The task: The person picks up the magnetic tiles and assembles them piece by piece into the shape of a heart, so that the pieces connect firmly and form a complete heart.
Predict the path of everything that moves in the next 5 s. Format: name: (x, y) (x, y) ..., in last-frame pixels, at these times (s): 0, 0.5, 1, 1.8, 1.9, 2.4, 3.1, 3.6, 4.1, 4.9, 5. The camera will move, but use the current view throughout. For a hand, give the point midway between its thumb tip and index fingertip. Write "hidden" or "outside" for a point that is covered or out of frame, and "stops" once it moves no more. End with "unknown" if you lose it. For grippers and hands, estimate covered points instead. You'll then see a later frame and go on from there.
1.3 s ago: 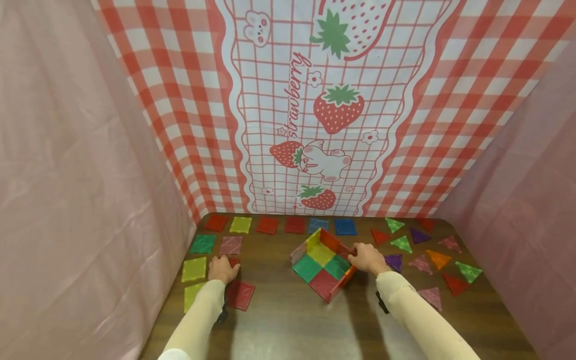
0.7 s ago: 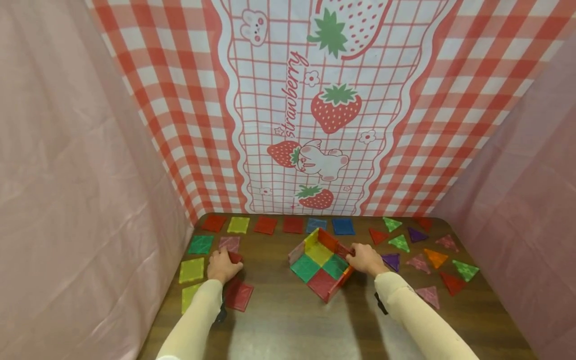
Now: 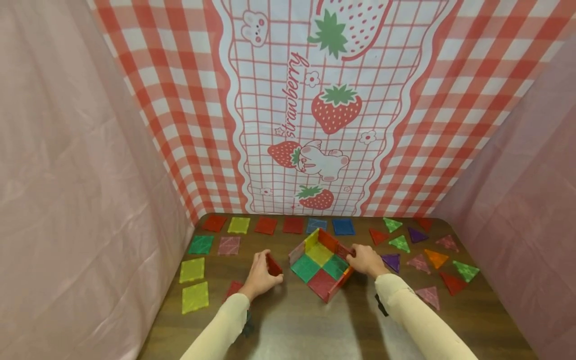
red square tile: (273, 265) (286, 270) (293, 273) (296, 268) (297, 267) (296, 251) stops
red square tile: (233, 291) (233, 291) (233, 291) (233, 291) (233, 291) (233, 291) (246, 292) (254, 292) (268, 290) (292, 273) (296, 273)
left hand: (282, 262) (295, 267) (299, 268) (301, 262) (302, 259) (302, 251) (264, 284) (258, 293) (272, 287) (299, 269) (300, 270)
right hand: (354, 256) (354, 257) (354, 257) (353, 259) (355, 260) (351, 265) stops

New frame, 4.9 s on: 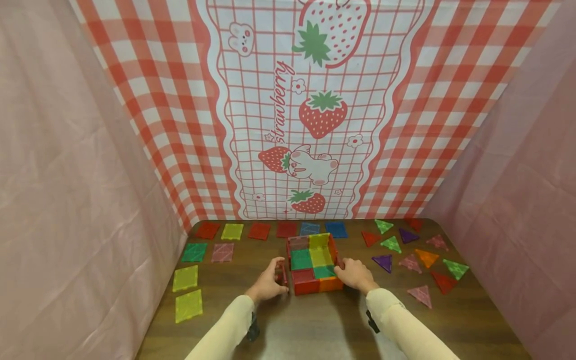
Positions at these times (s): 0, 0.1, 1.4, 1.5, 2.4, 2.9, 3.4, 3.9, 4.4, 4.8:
yellow square tile: (188, 305) (188, 305) (188, 305) (188, 305) (188, 305) (190, 299) (202, 295) (248, 255) (298, 241) (304, 245)
left hand: (292, 272) (293, 273) (298, 265) (297, 264) (258, 264) (202, 293) (213, 292) (256, 256) (305, 242) (313, 246)

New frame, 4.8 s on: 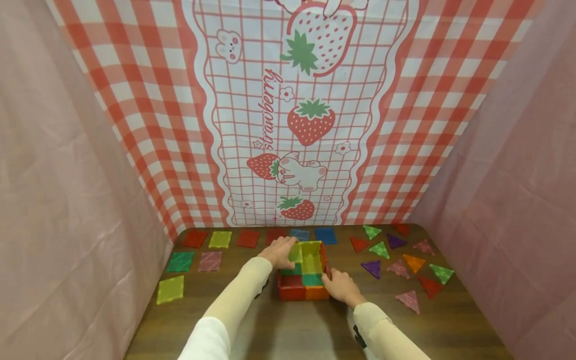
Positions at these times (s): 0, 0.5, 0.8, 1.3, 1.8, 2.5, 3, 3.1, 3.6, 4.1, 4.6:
yellow square tile: (170, 289) (170, 289) (170, 289) (170, 289) (169, 286) (174, 288) (214, 262) (226, 252) (300, 237) (315, 250) (315, 251)
left hand: (302, 252) (302, 253) (290, 251) (214, 260) (180, 294) (188, 295) (220, 267) (232, 259) (300, 244) (316, 255) (318, 257)

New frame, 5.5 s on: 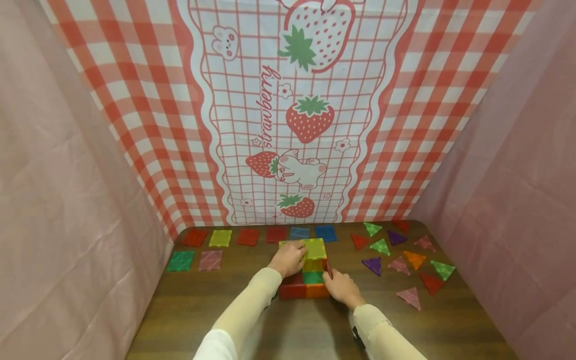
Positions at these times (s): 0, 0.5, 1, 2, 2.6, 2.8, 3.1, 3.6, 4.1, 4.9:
pink square tile: (210, 260) (210, 260) (210, 260) (222, 270) (230, 275) (230, 274) (228, 277) (259, 255) (286, 264) (283, 269)
left hand: (310, 255) (299, 251) (238, 242) (227, 287) (237, 279) (236, 278) (234, 278) (266, 256) (293, 263) (289, 266)
right hand: (332, 275) (332, 273) (333, 273) (333, 261) (333, 264) (332, 264) (327, 263) stops

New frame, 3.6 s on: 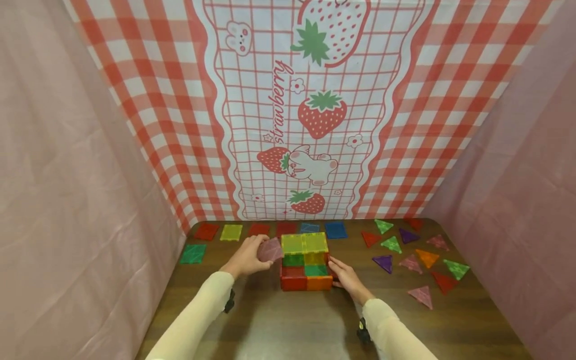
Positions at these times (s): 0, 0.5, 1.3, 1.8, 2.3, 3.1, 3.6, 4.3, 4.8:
magnetic tile box: (306, 262) (306, 262) (306, 261) (297, 261) (287, 265) stops
yellow square tile: (292, 244) (292, 244) (292, 244) (286, 242) (273, 245) stops
yellow square tile: (315, 242) (315, 242) (315, 242) (308, 241) (295, 242) stops
pink square tile: (270, 250) (297, 260) (294, 264) (286, 264) (274, 267) stops
blue square tile: (336, 230) (336, 230) (336, 230) (336, 230) (336, 230) (335, 230) (337, 246) (336, 260) (337, 244)
left hand: (276, 252) (303, 259) (299, 262) (281, 258) (270, 262) stops
right hand: (335, 259) (334, 258) (334, 259) (326, 259) (318, 258) (334, 241) (339, 257) (343, 262) (340, 246)

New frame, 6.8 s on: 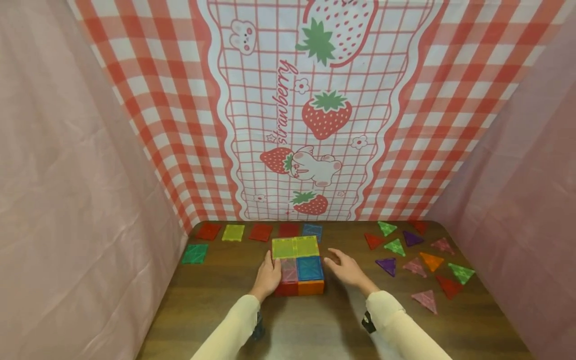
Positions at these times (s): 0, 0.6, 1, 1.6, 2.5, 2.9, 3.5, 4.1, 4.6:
magnetic tile box: (297, 265) (281, 273) (239, 286) (206, 292) stops
yellow square tile: (284, 248) (267, 257) (225, 270) (191, 275) stops
yellow square tile: (307, 246) (291, 255) (249, 267) (216, 271) stops
pink square tile: (287, 270) (271, 282) (226, 295) (188, 302) stops
blue square tile: (310, 268) (293, 277) (248, 291) (213, 298) stops
purple triangle tile: (387, 265) (387, 265) (387, 265) (387, 265) (383, 264) (350, 267) (302, 280) stops
left hand: (279, 254) (263, 265) (220, 278) (183, 284) (184, 285) (186, 279) (298, 280) (303, 288) (304, 288)
right hand: (330, 254) (308, 274) (266, 288) (249, 290) (388, 271) (358, 271) (313, 279) (365, 261) (408, 278)

